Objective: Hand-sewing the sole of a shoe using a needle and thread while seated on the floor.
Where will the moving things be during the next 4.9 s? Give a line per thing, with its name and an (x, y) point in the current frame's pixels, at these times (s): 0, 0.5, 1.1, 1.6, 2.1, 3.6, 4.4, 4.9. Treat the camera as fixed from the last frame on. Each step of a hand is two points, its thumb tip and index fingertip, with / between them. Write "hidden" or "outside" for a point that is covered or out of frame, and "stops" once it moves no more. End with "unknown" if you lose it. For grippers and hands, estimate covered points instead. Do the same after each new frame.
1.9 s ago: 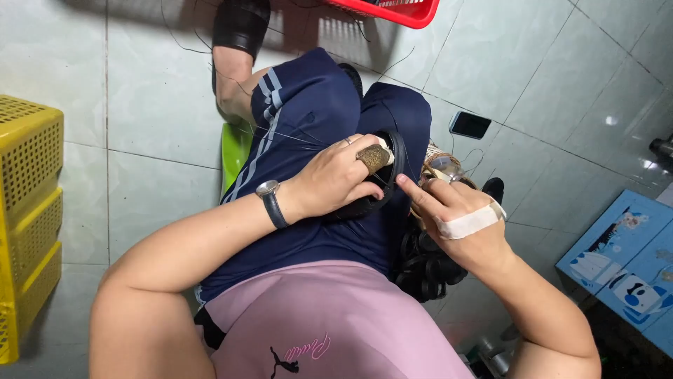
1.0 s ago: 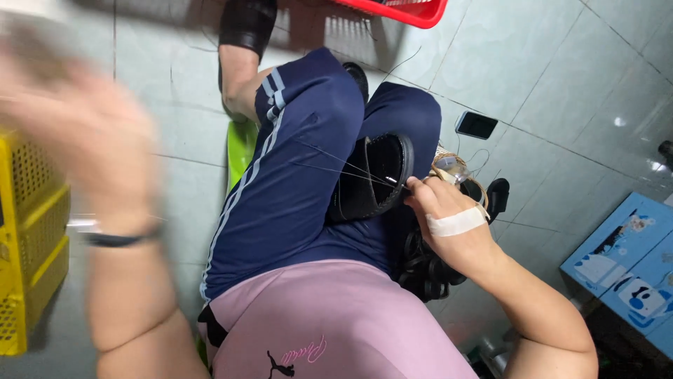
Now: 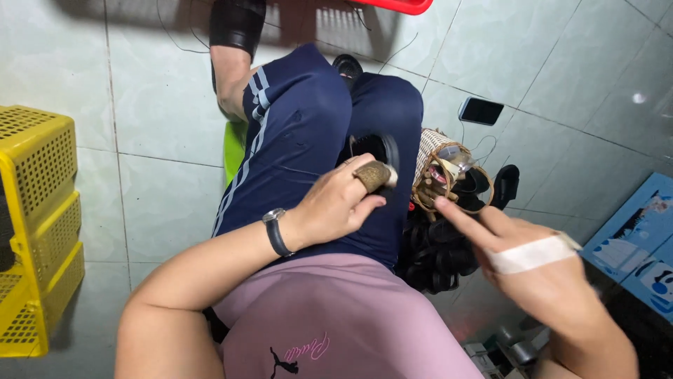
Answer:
black slide sandal: (370, 163) (372, 184) (372, 184) (372, 184) (372, 184) (366, 187) (366, 168) (369, 172)
wooden-handled sewing awl: (471, 226) (410, 217) (420, 207) (429, 198) (412, 189) (427, 190) (417, 193) (476, 221)
thin dark sewing thread: (410, 192) (377, 211) (358, 175) (364, 179) (359, 180) (294, 153) (388, 189) (408, 192)
left hand: (389, 200)/(387, 183) (387, 237)/(379, 224) (313, 152)/(305, 137) (355, 193)/(350, 207) (382, 142)/(377, 132) (392, 200)/(372, 175) (377, 208)/(389, 202) (376, 191)/(386, 168)
right hand: (487, 239)/(449, 201) (391, 216)/(380, 215) (502, 242)/(502, 215) (411, 193)/(404, 173) (391, 182)/(381, 163) (433, 203)/(406, 175) (409, 197)/(407, 185) (493, 246)/(449, 200)

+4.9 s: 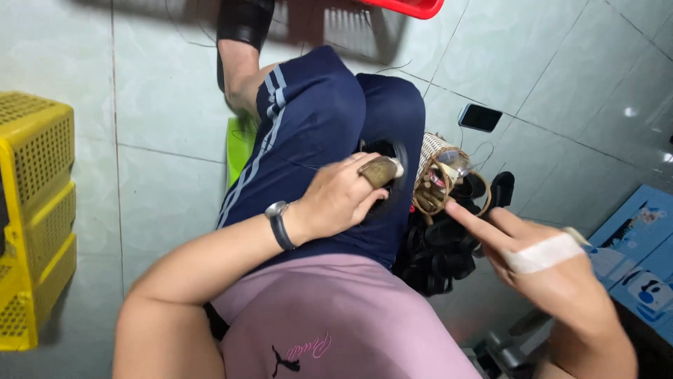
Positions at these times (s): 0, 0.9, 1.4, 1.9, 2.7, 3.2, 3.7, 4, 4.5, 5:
black slide sandal: (376, 174) (381, 193) (381, 193) (381, 193) (381, 193) (365, 189) (373, 194) (359, 167) (389, 184) (399, 196)
wooden-handled sewing awl: (482, 223) (446, 209) (424, 201) (445, 192) (413, 187) (420, 190) (414, 196) (429, 194) (414, 195) (416, 206)
thin dark sewing thread: (415, 194) (330, 151) (374, 184) (414, 174) (313, 166) (302, 167) (264, 176) (264, 176) (279, 171) (291, 187)
left hand: (383, 193)/(393, 170) (224, 95)/(226, 66) (401, 158)/(409, 160) (393, 173)/(390, 159) (197, 78)/(176, 77) (388, 204)/(368, 177) (391, 233)/(386, 169) (379, 196)/(415, 171) (389, 198)/(377, 191) (400, 225)/(381, 223)

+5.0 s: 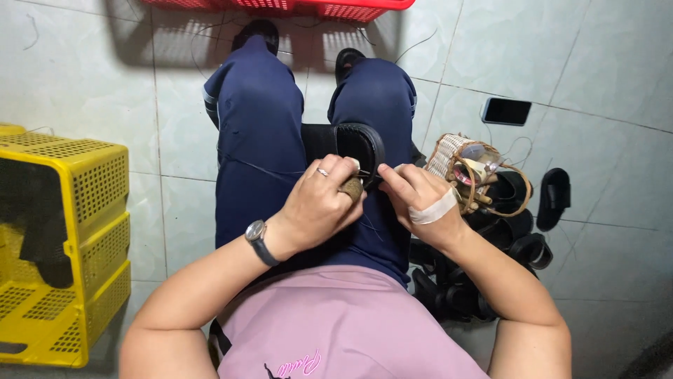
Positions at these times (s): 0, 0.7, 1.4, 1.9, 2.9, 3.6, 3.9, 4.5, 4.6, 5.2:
black slide sandal: (343, 151) (340, 159) (343, 171) (350, 170) (341, 174) (345, 171) (337, 171) (343, 164) stops
wooden-handled sewing awl: (391, 179) (430, 203) (406, 231) (429, 198) (410, 198) (387, 193) (388, 191) (439, 207) (412, 205) (405, 195)
thin dark sewing thread: (268, 172) (388, 191) (364, 216) (361, 226) (302, 166) (255, 185) (368, 192) (365, 201) (350, 187) (266, 179)
left hand: (369, 194)/(354, 196) (368, 194)/(362, 183) (351, 206)/(345, 193) (336, 183)/(328, 168) (124, 111)/(96, 100) (376, 204)/(352, 178) (356, 218)/(365, 210) (356, 197)/(342, 179) (340, 197)/(325, 189) (362, 197)/(349, 172)
right hand: (385, 181)/(376, 165) (433, 218)/(409, 190) (393, 249)/(394, 242) (415, 211)/(424, 166) (404, 195)/(390, 180) (384, 192)/(371, 181) (382, 193)/(377, 178) (416, 214)/(416, 173) (401, 213)/(396, 179) (401, 192)/(379, 176)

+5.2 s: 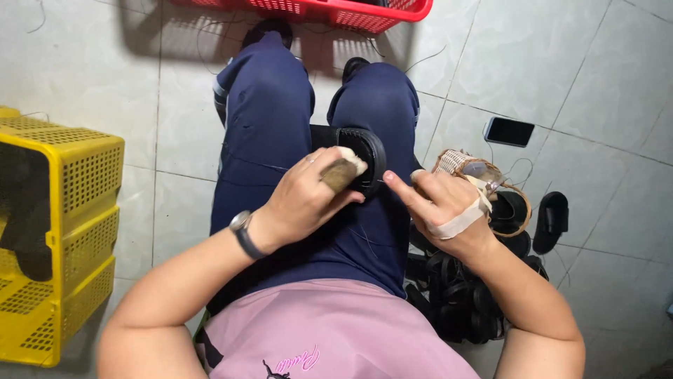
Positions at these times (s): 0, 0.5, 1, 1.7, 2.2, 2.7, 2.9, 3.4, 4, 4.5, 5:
wooden-handled sewing awl: (412, 193) (394, 186) (395, 186) (428, 205) (390, 208) (632, 215) (422, 205) (406, 197) (461, 201) (430, 241) (438, 216)
thin dark sewing thread: (273, 168) (267, 174) (375, 188) (384, 194) (363, 207) (333, 169) (376, 189) (340, 183) (358, 189) (344, 179) (321, 158)
left hand: (368, 192)/(358, 166) (371, 192)/(357, 203) (353, 210)/(364, 203) (368, 192)/(357, 174) (362, 216)/(365, 187) (184, 126)/(164, 61) (338, 185)/(332, 175) (338, 102)/(344, 128) (342, 239)/(321, 231) (313, 188)/(336, 149) (77, 79)/(79, 95)
right hand: (409, 190)/(387, 172) (394, 187)/(385, 174) (391, 185)/(385, 174) (408, 211)/(395, 182) (368, 214)/(369, 207) (621, 206)/(663, 167) (391, 222)/(395, 174) (381, 178)/(360, 164) (441, 198)/(445, 182) (430, 256)/(439, 249) (435, 216)/(424, 201)

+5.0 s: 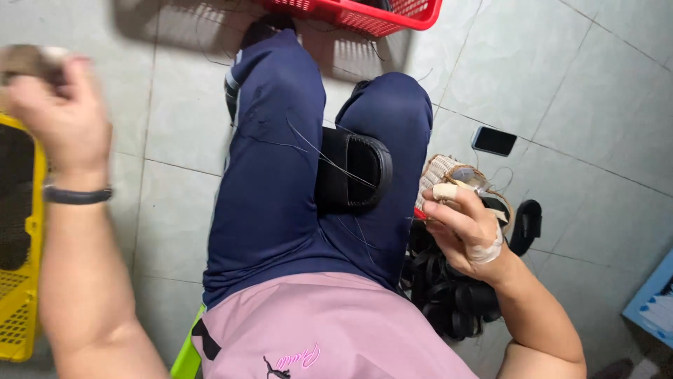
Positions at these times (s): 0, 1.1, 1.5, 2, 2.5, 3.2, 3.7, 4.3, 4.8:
wooden-handled sewing awl: (437, 221) (419, 201) (403, 200) (404, 197) (430, 206) (401, 211) (510, 194) (409, 199) (433, 197)
thin dark sewing thread: (321, 156) (354, 188) (274, 169) (279, 179) (388, 188) (378, 203) (371, 175) (349, 162) (293, 151)
left hand: (67, 51)/(69, 69) (339, 199)/(335, 170) (384, 205)/(362, 172) (367, 214)/(353, 214) (370, 201)/(377, 186) (371, 208)/(375, 178) (323, 156)/(332, 135) (346, 92)/(348, 113) (131, 65)/(118, 40)
right hand: (434, 221)/(426, 206) (422, 205)/(394, 184) (404, 198)/(387, 179) (397, 194)/(388, 175) (440, 208)/(411, 182) (389, 222)/(389, 217) (500, 187)/(500, 174) (399, 178)/(379, 162) (431, 194)/(429, 182)

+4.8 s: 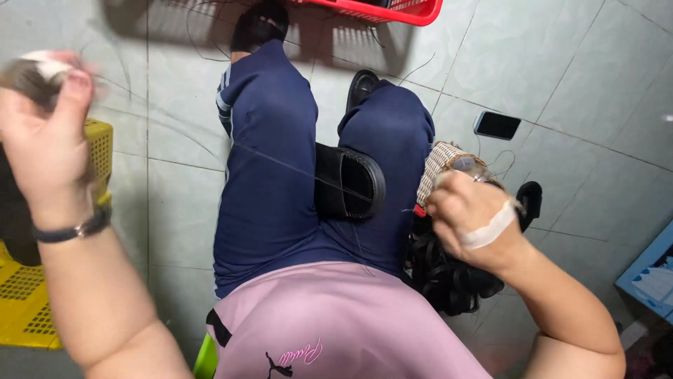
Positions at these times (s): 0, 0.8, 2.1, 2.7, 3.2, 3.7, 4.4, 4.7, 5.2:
wooden-handled sewing awl: (431, 212) (409, 208) (387, 204) (389, 201) (406, 215) (641, 250) (411, 198) (439, 206) (420, 200)
thin dark sewing thread: (284, 166) (272, 168) (273, 173) (269, 181) (372, 198) (357, 183) (388, 199) (373, 188) (369, 183)
left hand: (99, 94)/(79, 69) (374, 209)/(353, 188) (373, 208)/(359, 186) (360, 204)/(361, 178) (362, 208)/(360, 179) (293, 173)/(292, 156) (373, 202)/(385, 210) (362, 158)/(375, 172) (373, 129)/(385, 149)
right hand: (429, 209)/(427, 197) (411, 204)/(384, 193) (395, 212)/(369, 187) (388, 205)/(381, 186) (403, 220)/(387, 212) (634, 201)/(639, 202) (409, 194)/(392, 174) (419, 201)/(417, 165) (404, 195)/(394, 165)

